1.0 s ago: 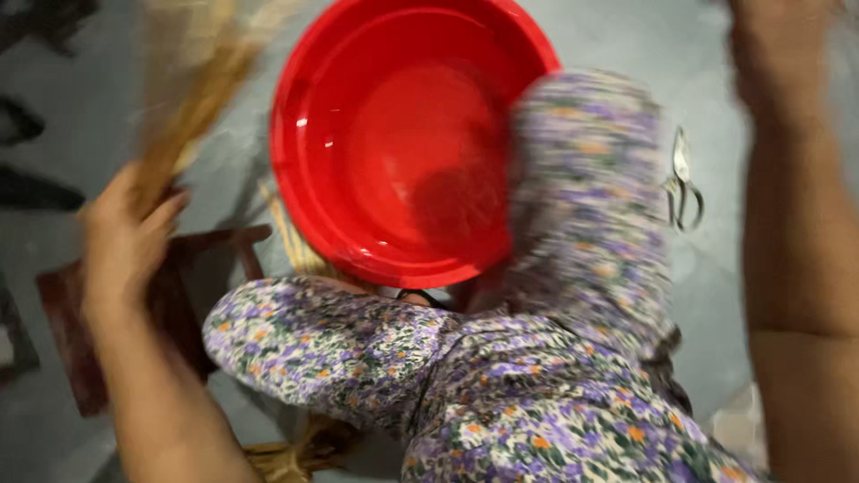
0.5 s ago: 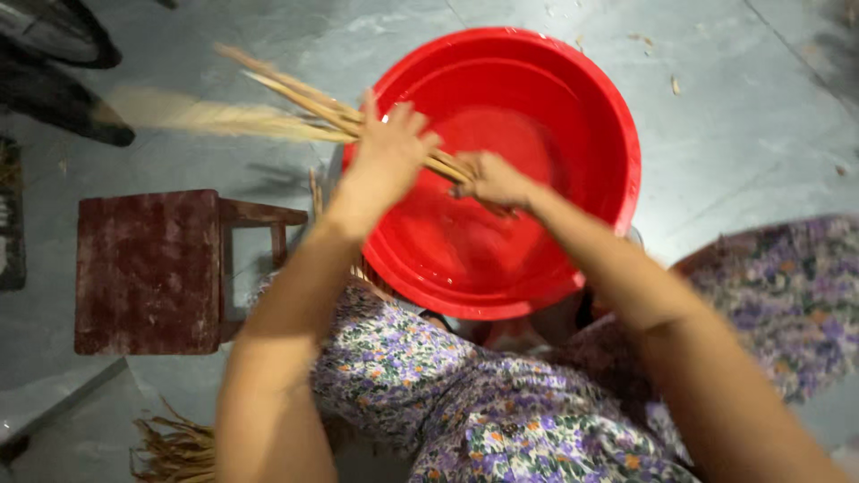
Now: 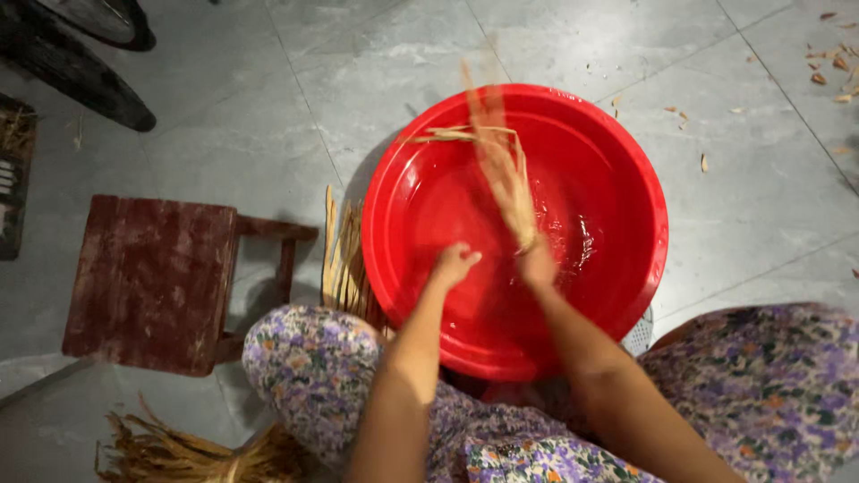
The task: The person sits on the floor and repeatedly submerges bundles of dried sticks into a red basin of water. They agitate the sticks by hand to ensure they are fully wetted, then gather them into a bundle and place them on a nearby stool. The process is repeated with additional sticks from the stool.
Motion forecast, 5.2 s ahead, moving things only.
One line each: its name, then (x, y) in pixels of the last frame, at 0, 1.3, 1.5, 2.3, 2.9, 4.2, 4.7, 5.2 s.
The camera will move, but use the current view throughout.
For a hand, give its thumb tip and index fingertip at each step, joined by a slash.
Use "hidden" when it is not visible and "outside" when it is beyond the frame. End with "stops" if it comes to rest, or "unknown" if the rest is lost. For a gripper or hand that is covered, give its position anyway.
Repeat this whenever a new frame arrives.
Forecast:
bundle of dried tan sticks: (514, 208) (467, 209) (496, 193) (520, 211) (484, 216) (546, 226) (500, 205) (501, 208)
left hand: (490, 243)/(474, 232) (473, 203)/(495, 209) (502, 209)/(521, 210) (523, 239)/(525, 232) (489, 220)/(502, 217) (545, 230)/(546, 250) (497, 197)/(518, 193) (495, 193)/(514, 187)
right hand: (515, 241)/(529, 234) (476, 233)/(472, 219) (511, 215)/(511, 214) (519, 206)/(514, 202) (473, 224)/(479, 216) (537, 190)/(532, 192) (495, 195)/(511, 172) (498, 199)/(513, 172)

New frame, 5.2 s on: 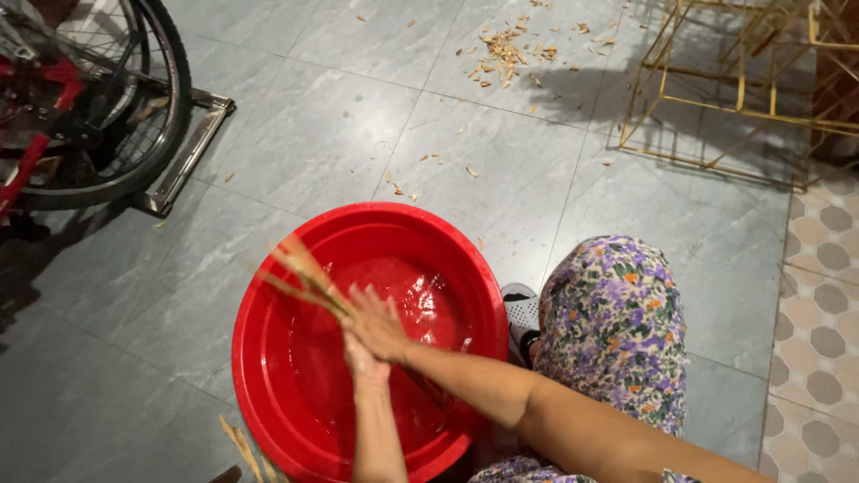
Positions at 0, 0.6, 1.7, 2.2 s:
bundle of dried tan sticks: (354, 322) (398, 316) (362, 328) (359, 331)
left hand: (340, 317)/(356, 298) (372, 301)/(396, 296) (330, 315)/(348, 295) (323, 317)/(347, 296)
right hand: (342, 321)/(341, 291) (354, 268)/(357, 277) (339, 307)/(330, 280) (330, 311)/(319, 287)

